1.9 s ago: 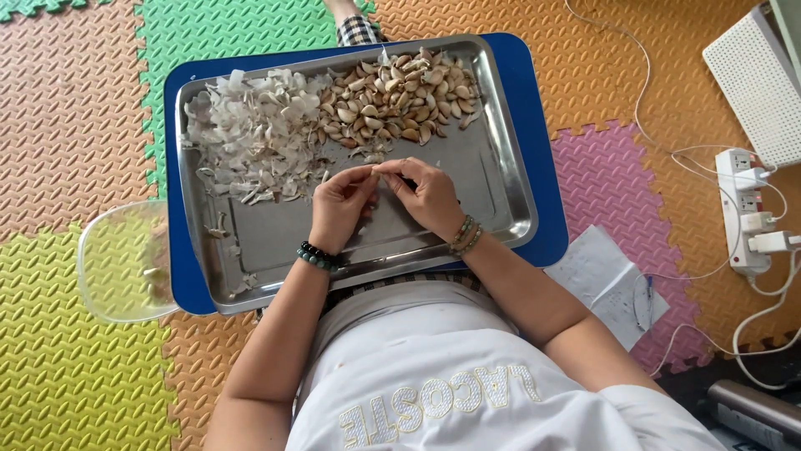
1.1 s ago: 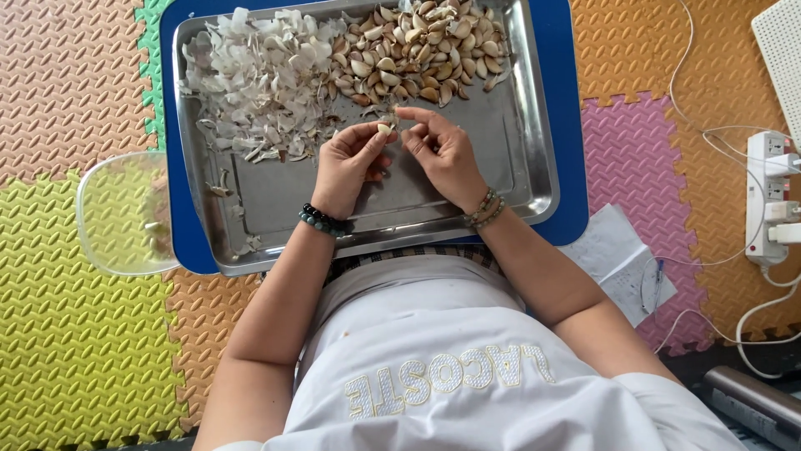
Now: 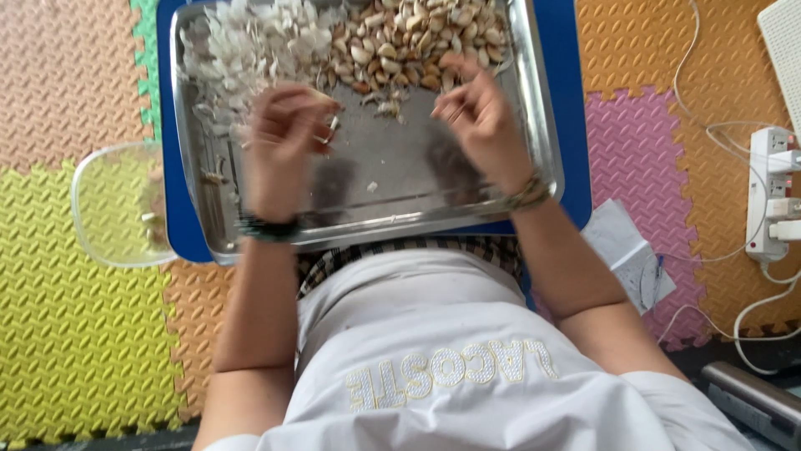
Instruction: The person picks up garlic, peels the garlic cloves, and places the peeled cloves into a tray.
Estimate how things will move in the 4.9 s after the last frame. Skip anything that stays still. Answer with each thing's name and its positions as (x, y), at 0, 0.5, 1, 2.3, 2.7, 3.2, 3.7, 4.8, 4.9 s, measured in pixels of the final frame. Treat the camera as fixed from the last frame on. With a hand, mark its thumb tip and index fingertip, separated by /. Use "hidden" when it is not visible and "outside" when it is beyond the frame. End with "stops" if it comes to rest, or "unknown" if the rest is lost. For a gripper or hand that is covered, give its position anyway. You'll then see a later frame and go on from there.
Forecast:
garlic clove: hidden hidden hidden hidden (391, 88) (388, 112) (396, 119) stops
small black-handled knife: (442, 112) (459, 89) (427, 105) (445, 107) (449, 101) (427, 120) (433, 132) stops
left hand: (318, 109)/(311, 93) (125, 188)/(103, 176) (316, 103)/(321, 94) (361, 102)/(370, 106) (391, 99)/(386, 89) (393, 120)/(388, 106) (397, 124)/(393, 112) (401, 130)/(394, 121) (403, 129)/(396, 121)
right hand: (443, 104)/(446, 62) (434, 96)/(435, 89) (402, 122)/(402, 98) (422, 108)/(422, 89) (436, 92)/(421, 77) (408, 117)/(399, 102) (406, 120)/(398, 113) (414, 119)/(404, 117) (415, 119)/(406, 115)

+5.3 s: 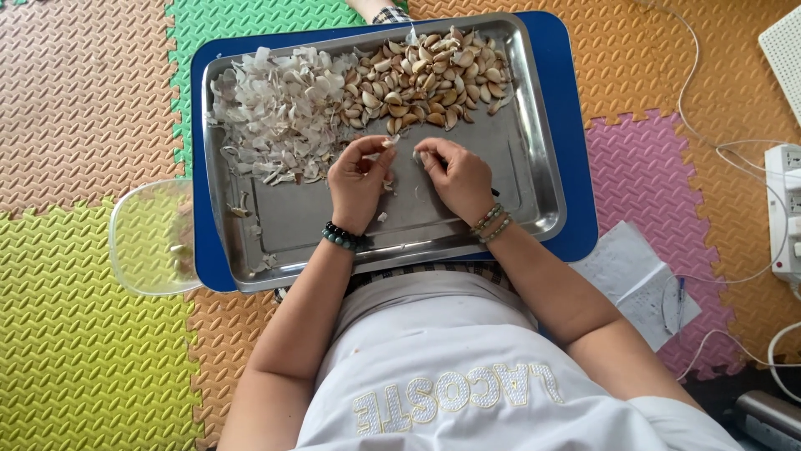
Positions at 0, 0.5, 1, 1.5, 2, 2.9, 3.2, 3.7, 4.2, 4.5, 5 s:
garlic clove: (389, 143) (401, 152) (399, 152) (405, 159) (407, 158) (376, 172) (345, 162) (379, 153) (391, 152) stops
small black-handled knife: (441, 162) (436, 163) (438, 163) (435, 170) (436, 168) (443, 158) (465, 170) (448, 163) (426, 153) (424, 162) (432, 162)
left hand: (390, 149)/(387, 141) (401, 158)/(397, 148) (399, 158)/(398, 145) (404, 164)/(402, 155) (403, 166)/(400, 156) (386, 160)/(389, 153) (352, 150)/(356, 139) (382, 157)/(391, 165) (381, 154)/(389, 148) (383, 153)/(386, 150) (388, 151)/(386, 148)
right hand: (423, 152)/(417, 149) (413, 155)/(407, 149) (424, 152)/(416, 137) (413, 158)/(405, 156) (419, 160)/(412, 155) (427, 161)/(425, 146) (428, 169)/(433, 162) (395, 161)/(397, 145) (410, 150)/(399, 123) (403, 161)/(394, 135) (409, 152)/(406, 130)

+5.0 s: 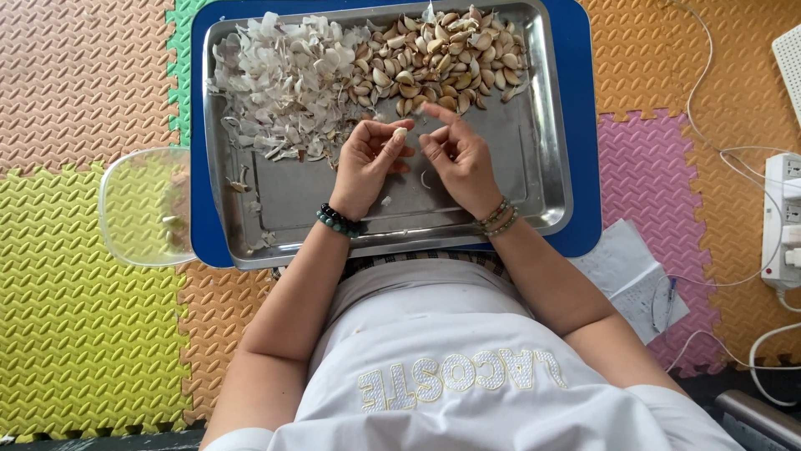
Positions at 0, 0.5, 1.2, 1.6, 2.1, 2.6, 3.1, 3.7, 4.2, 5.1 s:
right hand: (425, 136)/(423, 113) (417, 141)/(411, 134) (415, 141)/(410, 132) (417, 143)/(408, 137) (426, 138)/(417, 133) (422, 142)/(415, 128) (421, 141)/(415, 136) (423, 138)/(417, 134) (421, 141)/(416, 135) (435, 130)/(426, 126)

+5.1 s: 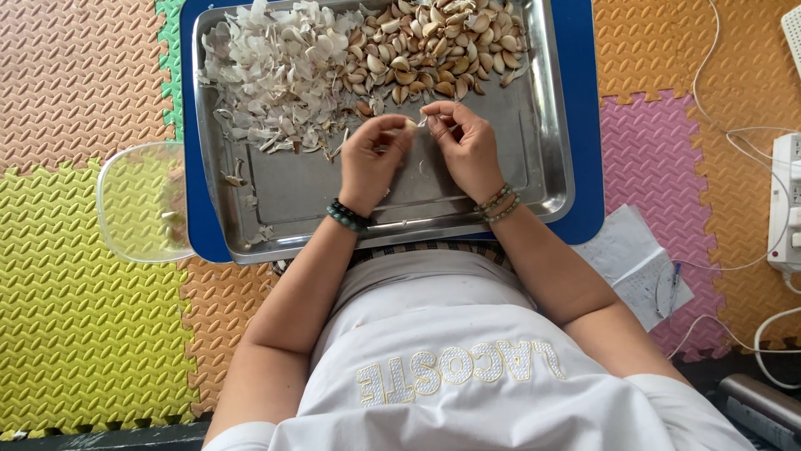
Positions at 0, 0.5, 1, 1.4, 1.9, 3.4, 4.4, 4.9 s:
left hand: (409, 130)/(407, 121) (393, 122)/(398, 112) (401, 125)/(404, 114) (413, 133)/(407, 118) (404, 128)/(401, 117) stops
right hand: (432, 116)/(423, 111) (424, 121)/(419, 113) (422, 123)/(417, 117) stops

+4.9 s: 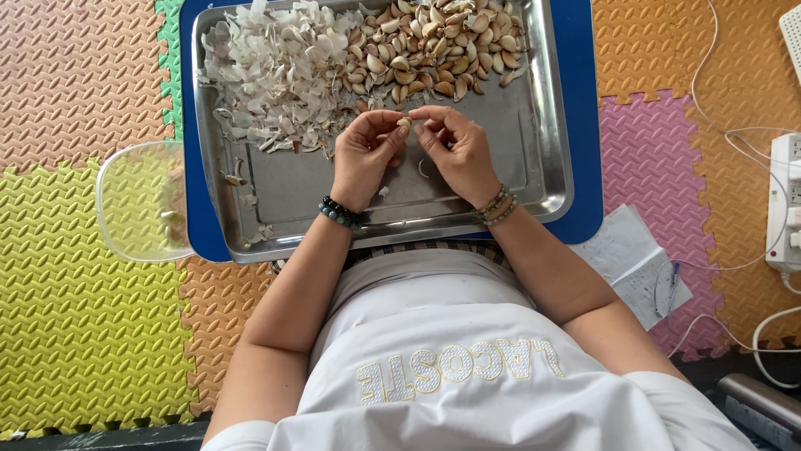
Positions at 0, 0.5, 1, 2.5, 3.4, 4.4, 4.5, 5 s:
garlic clove: hidden hidden hidden hidden (400, 110) (408, 124) stops
left hand: (406, 129)/(401, 117) (404, 127)/(398, 118) (397, 124)/(396, 110) (140, 103)/(122, 88) (403, 116)/(406, 100) (416, 131)/(409, 120) stops
right hand: (419, 126)/(414, 114) (418, 125)/(412, 115) (417, 121)/(413, 107) (420, 145)/(420, 116) (435, 111)/(421, 99) (419, 124)/(409, 120) stops

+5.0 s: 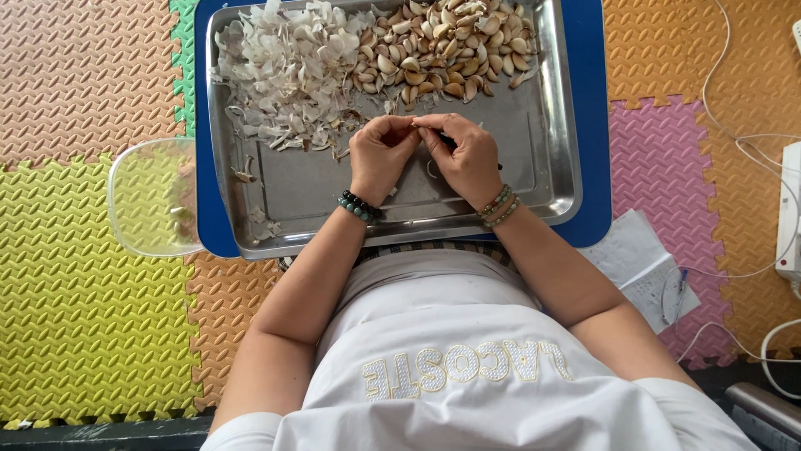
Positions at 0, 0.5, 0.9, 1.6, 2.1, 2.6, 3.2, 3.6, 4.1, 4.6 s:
garlic clove: (414, 125) (416, 124) (413, 121) (414, 125) (417, 126) (418, 125) (412, 119) (403, 113) (408, 115) (415, 122)
left hand: (420, 132)/(412, 123) (424, 132)/(417, 123) (421, 125)/(413, 110) (415, 131)/(411, 118) (418, 133)/(413, 120) (418, 126)/(416, 112) (419, 123)/(412, 112) (409, 119)/(405, 108) (414, 123)/(410, 108) (417, 129)/(416, 116)
right hand: (420, 127)/(414, 121) (427, 121)/(419, 118) (438, 121)/(432, 118) (421, 128)/(416, 121) (430, 123)/(420, 120) (431, 123)/(423, 119) (425, 127)/(418, 110) (436, 119)/(427, 112) (423, 126)/(418, 115) (423, 125)/(416, 117)

